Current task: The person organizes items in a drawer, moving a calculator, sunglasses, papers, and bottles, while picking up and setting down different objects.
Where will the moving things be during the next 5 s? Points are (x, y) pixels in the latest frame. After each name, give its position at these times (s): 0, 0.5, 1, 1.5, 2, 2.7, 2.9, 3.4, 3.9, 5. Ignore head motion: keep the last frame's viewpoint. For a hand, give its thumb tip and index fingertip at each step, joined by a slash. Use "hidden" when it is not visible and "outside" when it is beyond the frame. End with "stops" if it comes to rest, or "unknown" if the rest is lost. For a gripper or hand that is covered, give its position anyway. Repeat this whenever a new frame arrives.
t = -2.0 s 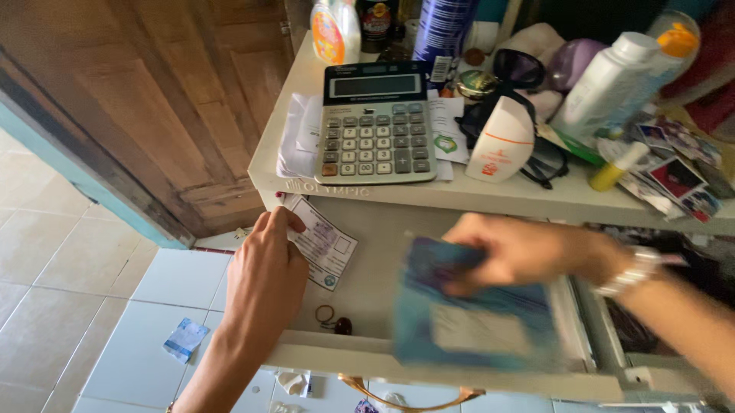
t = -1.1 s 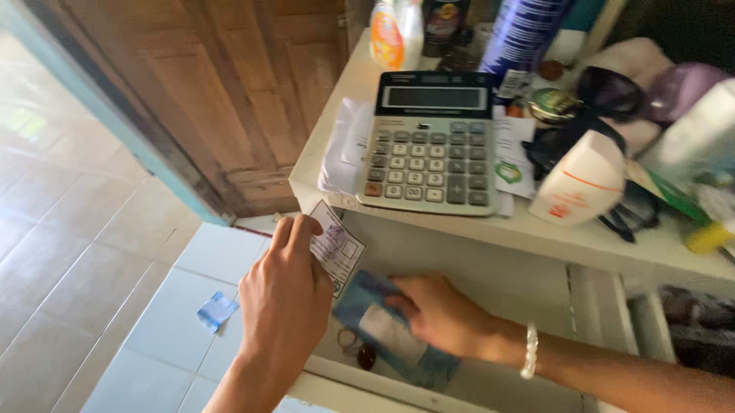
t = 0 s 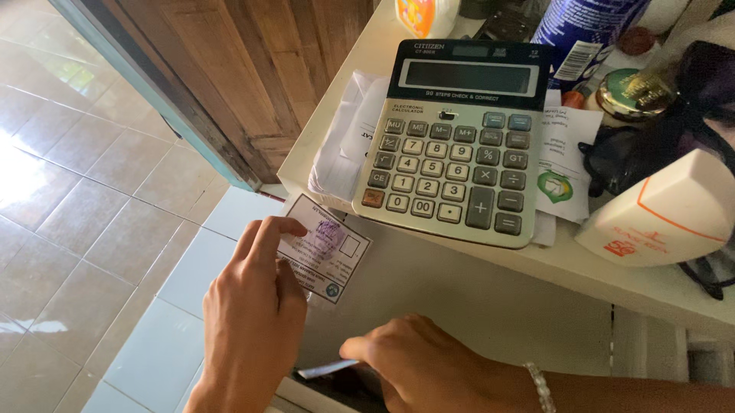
blue booklet with white label: (333, 368) (366, 364) (397, 361) (459, 399) outside outside outside outside outside outside
white card in clear plastic sleeve: (323, 249) (324, 251) (327, 251) (325, 254) (337, 293) outside stops
small round brown object: (343, 376) (341, 374) (347, 385) outside outside outside outside outside hidden hidden
left hand: (280, 269)/(298, 228) (283, 268)/(299, 230) (281, 273)/(300, 237) (278, 274)/(297, 243) (283, 289)/(307, 265) outside outside outside outside (353, 61)/(349, 57)
right hand: (392, 370)/(372, 373) (392, 342)/(356, 341) (380, 339)/(388, 342) (432, 373)/(425, 374) outside outside outside outside outside outside/(604, 399)

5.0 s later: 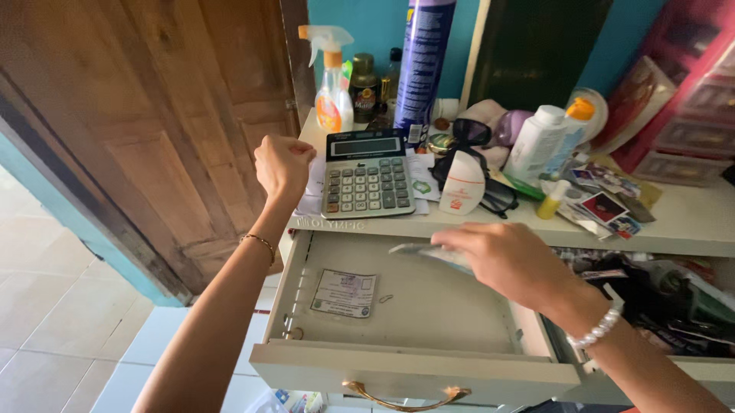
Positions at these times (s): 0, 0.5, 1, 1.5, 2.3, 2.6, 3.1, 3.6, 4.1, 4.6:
blue booklet with white label: (436, 254) (389, 333) (386, 326) (382, 280) (392, 299) (354, 287) (359, 312) (395, 323) (389, 322) (351, 317)
white card in clear plastic sleeve: (345, 294) (347, 299) (337, 325) (332, 296) (323, 307) (313, 312) (330, 299) (325, 309) (319, 301) (319, 271)
left hand: (310, 150)/(308, 148) (336, 298)/(362, 280) (319, 323)/(334, 309) (320, 313)/(318, 306) (305, 318)/(306, 303) (300, 311)/(295, 311) (319, 306)/(321, 286) (310, 315)/(314, 290) (294, 324)/(307, 285) (302, 293)/(310, 262)
right hand: (458, 251)/(437, 236) (433, 322)/(394, 315) (440, 335)/(406, 313) (412, 308)/(403, 296) (417, 327)/(394, 291) (413, 292)/(371, 277) (412, 324)/(378, 315) (410, 319)/(403, 323) (410, 323)/(390, 320) (355, 319)/(350, 320)

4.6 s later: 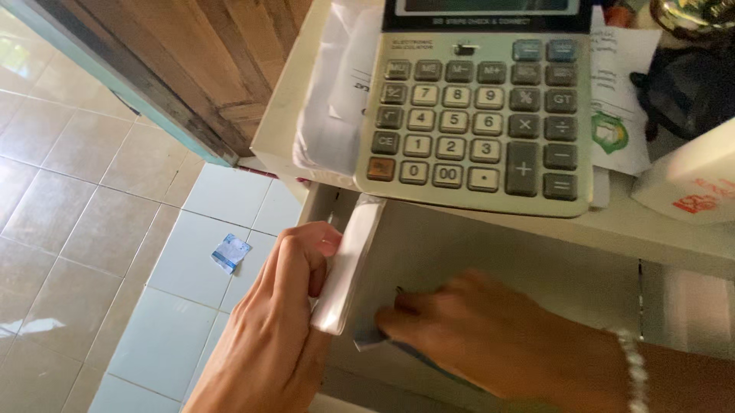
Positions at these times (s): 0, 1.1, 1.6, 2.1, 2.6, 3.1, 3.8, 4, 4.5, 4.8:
blue booklet with white label: (396, 344) (440, 258) (404, 302) (578, 352) (519, 345) (448, 333) (513, 409) outside hidden hidden
white card in clear plastic sleeve: (348, 264) (343, 251) (338, 251) (380, 283) (376, 298) (393, 295) (430, 395) outside outside hidden
metal key ring: (396, 318) (396, 318) (396, 318) (396, 318) (396, 318) (407, 313) (449, 388) outside hidden hidden
left hand: (311, 310)/(331, 247) (324, 302)/(326, 247) (321, 298)/(323, 241) (347, 316)/(357, 291) (332, 311)/(323, 309) (355, 302)/(345, 300) (433, 391)/(405, 372) outside outside unknown
right hand: (403, 355)/(395, 348) (489, 298)/(452, 246) (412, 336)/(369, 330) (582, 321)/(579, 291) (524, 322)/(513, 267) (458, 300)/(452, 271) (555, 383)/(521, 341) outside unknown

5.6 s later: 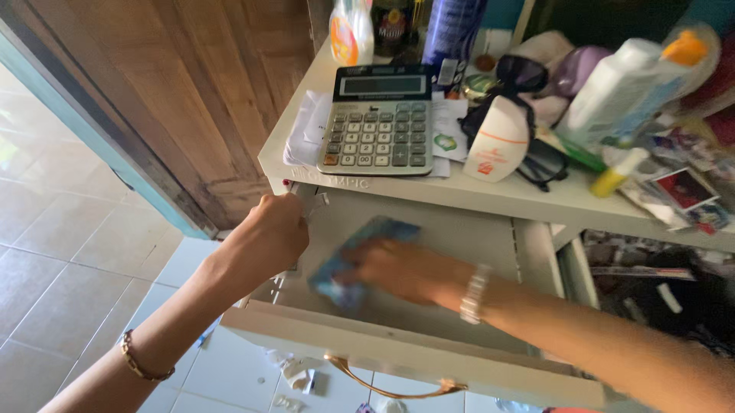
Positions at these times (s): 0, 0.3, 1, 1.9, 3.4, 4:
blue booklet with white label: (358, 262) (361, 266) (444, 265) (531, 286) (431, 294) (531, 268)
white card in clear plastic sleeve: (305, 224) (316, 216) (344, 228) (348, 239) (328, 232) (356, 237)
left hand: (296, 226)/(292, 237) (302, 222)/(295, 230) (340, 220)/(336, 232) (347, 228)/(336, 243) (326, 229)/(323, 239) (348, 240)/(352, 246)
right hand: (377, 274)/(342, 280) (410, 259)/(363, 266) (479, 280)/(446, 282) (539, 319)/(537, 320) (488, 287)/(431, 285) (538, 322)/(516, 313)

